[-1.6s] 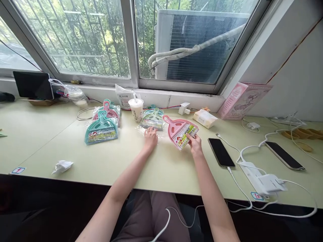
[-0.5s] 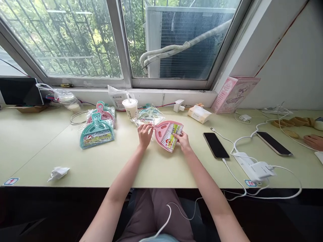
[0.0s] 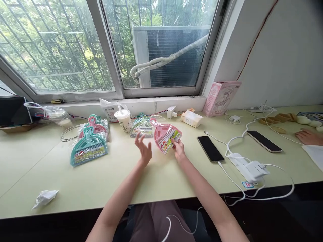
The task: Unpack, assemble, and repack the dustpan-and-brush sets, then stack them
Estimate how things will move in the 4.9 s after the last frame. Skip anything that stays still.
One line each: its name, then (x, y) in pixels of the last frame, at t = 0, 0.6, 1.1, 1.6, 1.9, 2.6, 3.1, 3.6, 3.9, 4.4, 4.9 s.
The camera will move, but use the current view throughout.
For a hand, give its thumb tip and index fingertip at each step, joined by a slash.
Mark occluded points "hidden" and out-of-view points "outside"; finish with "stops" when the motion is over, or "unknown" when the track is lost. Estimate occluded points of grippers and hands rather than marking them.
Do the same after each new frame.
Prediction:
pink dustpan and brush set: (166, 136) (157, 140) (166, 134) (164, 135) (166, 135) (164, 135) (165, 136) (172, 134) (166, 134) stops
clear plastic bag: (161, 131) (156, 139) (165, 134) (164, 135) (166, 135) (164, 136) (165, 137) (172, 134) (166, 135) stops
left hand: (150, 140)/(147, 134) (147, 134)/(159, 132) (158, 139)/(158, 133) (164, 144)/(157, 134) (165, 144)/(158, 134) (163, 146)/(156, 133) (167, 147)/(161, 139) (169, 145)/(164, 140) (161, 142)/(157, 139) (158, 139)/(155, 138) (158, 140)/(154, 137)
right hand: (170, 138)/(173, 137) (163, 140)/(165, 139) (169, 138)/(172, 138) (171, 137)/(171, 138) (175, 134)/(173, 137) (177, 134)/(171, 136) (172, 137)/(173, 137) (177, 137)/(177, 136) (171, 138)/(172, 138) (169, 139)/(171, 138) (168, 141)/(170, 138)

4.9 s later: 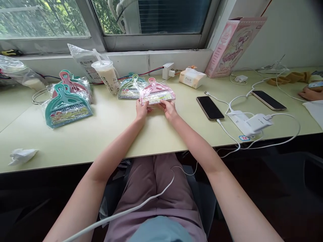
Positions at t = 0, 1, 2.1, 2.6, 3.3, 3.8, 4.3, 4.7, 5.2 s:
pink dustpan and brush set: (156, 93) (158, 92) (155, 97) (156, 96) (160, 93) (161, 90) (157, 85) (148, 93) (149, 95)
clear plastic bag: (156, 94) (158, 93) (156, 98) (156, 97) (160, 94) (161, 91) (157, 87) (149, 95) (149, 97)
left hand: (148, 100)/(144, 98) (150, 100)/(144, 97) (151, 106)/(142, 99) (151, 108)/(150, 104) (154, 109)/(154, 107) (156, 112)/(156, 106) (153, 108)/(153, 103) (142, 101)/(140, 95) (147, 108)/(141, 96)
right hand: (160, 100)/(163, 96) (164, 99)/(164, 97) (161, 102)/(163, 100) (163, 102)/(163, 99) (166, 100)/(168, 97) (168, 99)/(169, 95) (165, 95)/(165, 90) (159, 99)/(158, 94) (159, 100)/(158, 98)

